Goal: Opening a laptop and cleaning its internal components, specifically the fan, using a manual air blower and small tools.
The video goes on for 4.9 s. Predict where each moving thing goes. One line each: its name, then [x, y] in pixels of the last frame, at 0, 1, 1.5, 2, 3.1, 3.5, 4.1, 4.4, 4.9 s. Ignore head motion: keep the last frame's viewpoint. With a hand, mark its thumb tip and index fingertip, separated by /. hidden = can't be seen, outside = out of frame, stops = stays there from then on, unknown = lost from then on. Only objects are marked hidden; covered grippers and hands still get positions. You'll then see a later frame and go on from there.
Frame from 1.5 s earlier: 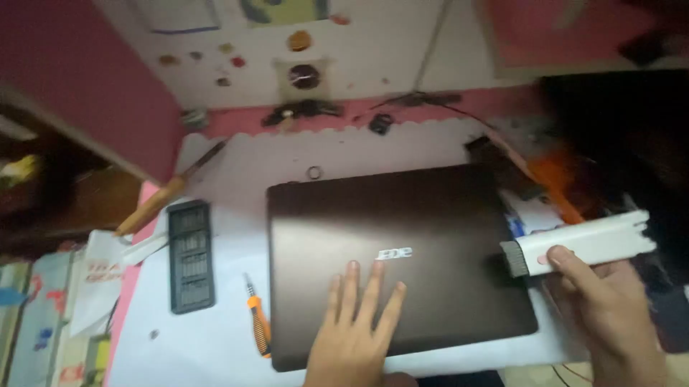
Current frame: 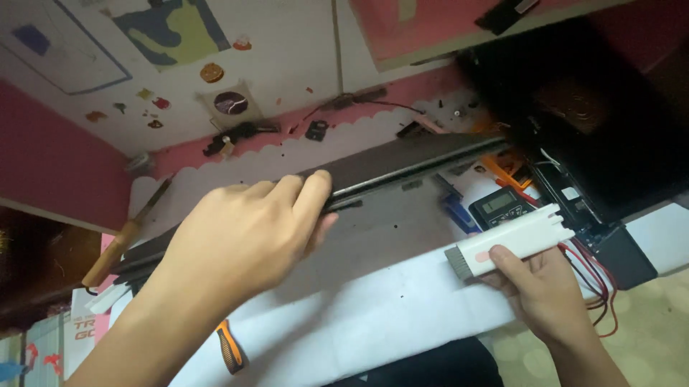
black Acer laptop: [339, 185] [292, 222] [210, 265] [207, 272] [326, 270] [338, 264] [336, 258] stops
white cleaning brush: [509, 243] [503, 266] [434, 235] [447, 177] [447, 192] [435, 176] [386, 150] [359, 136] [459, 253]
left hand: [326, 209]/[297, 202] [284, 174]/[255, 144] [150, 220]/[111, 191] [123, 261]/[110, 252] [255, 264]/[249, 298] [264, 273]/[249, 260] [271, 272]/[250, 264] stops
right hand: [491, 252]/[483, 235] [488, 274]/[477, 253] [436, 235]/[417, 209] [449, 174]/[433, 168] [432, 206]/[437, 193] [417, 213]/[414, 179] [382, 174]/[376, 159] [353, 155]/[348, 134] [456, 291]/[435, 261]

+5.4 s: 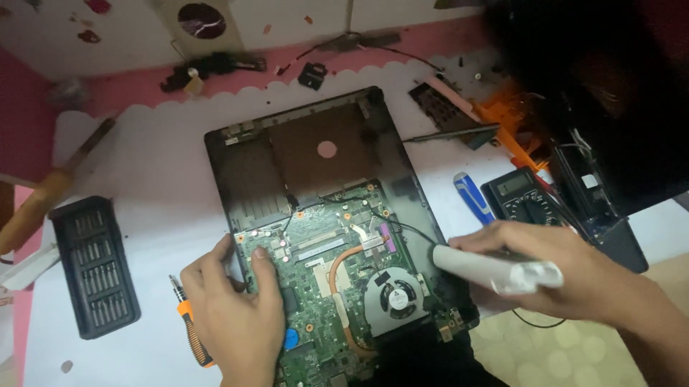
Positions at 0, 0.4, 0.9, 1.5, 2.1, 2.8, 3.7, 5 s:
black Acer laptop: [336, 236] [334, 232] [331, 233] [330, 238] [328, 242] [318, 250] [292, 267] [292, 267]
white cleaning brush: [495, 271] [523, 299] [540, 329] [466, 349] [403, 371] [366, 341] outside [244, 199]
left hand: [258, 254]/[232, 241] [257, 255]/[229, 242] [254, 256]/[228, 243] [255, 255]/[229, 242] [254, 256]/[228, 241] [243, 271]/[222, 243] outside/[213, 375] outside/[192, 358]
right hand: [483, 302]/[463, 251] [501, 337]/[491, 287] [525, 353]/[515, 313] [463, 351]/[465, 289] [375, 361]/[399, 375] [342, 375]/[328, 322] outside [256, 275]/[228, 234]

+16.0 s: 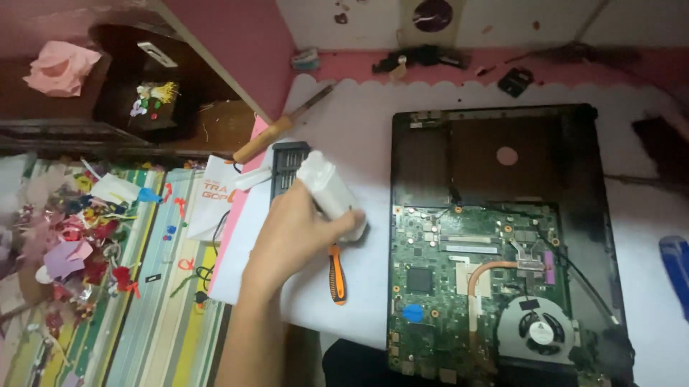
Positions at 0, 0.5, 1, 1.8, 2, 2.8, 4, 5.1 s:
white cleaning brush: [332, 193] [351, 171] stops
orange and black screwdriver: [336, 271] [336, 271] [347, 281] [365, 256] [363, 253] [357, 254] [361, 264] [361, 264]
dark metal tweezers: [646, 181] [646, 181] [646, 181] [646, 181] [646, 181] outside outside [577, 113]
left hand: [360, 217]/[336, 206] [351, 287]/[309, 274] [342, 295]/[331, 279] [355, 224]/[341, 262] [361, 213]/[350, 246] [345, 227]/[331, 230] [421, 339]/[413, 322] [466, 373]/[462, 334]

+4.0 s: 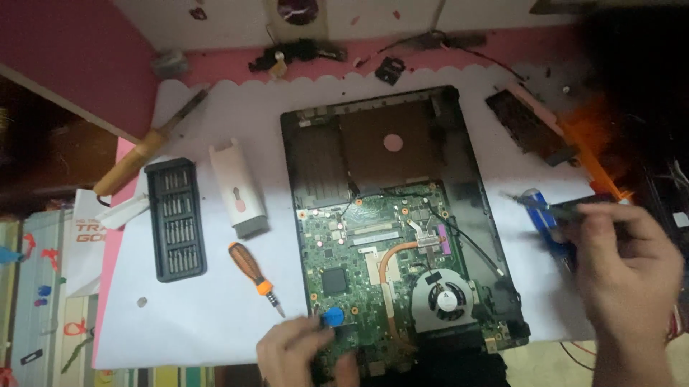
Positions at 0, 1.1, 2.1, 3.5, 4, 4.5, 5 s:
black Acer laptop: [396, 228] [412, 221] [411, 234] [401, 221] stops
orange and black screwdriver: [255, 275] [255, 275] [255, 275] [255, 275] [253, 317] [178, 279] [251, 192]
dark metal tweezers: [554, 210] [442, 97] [532, 306] [534, 183] [569, 198] [606, 226] [554, 202]
left hand: [340, 346]/[329, 331] [399, 354]/[390, 319] [344, 133]/[296, 140] [299, 199]/[258, 216] [233, 332]/[236, 309] [165, 309]/[169, 271] [256, 215]/[229, 203]
right hand: [580, 215]/[572, 212] [479, 104]/[464, 109] [552, 328]/[536, 313] [582, 199]/[543, 229] [587, 229]/[553, 245] [607, 249]/[567, 247] [573, 243]/[544, 253]

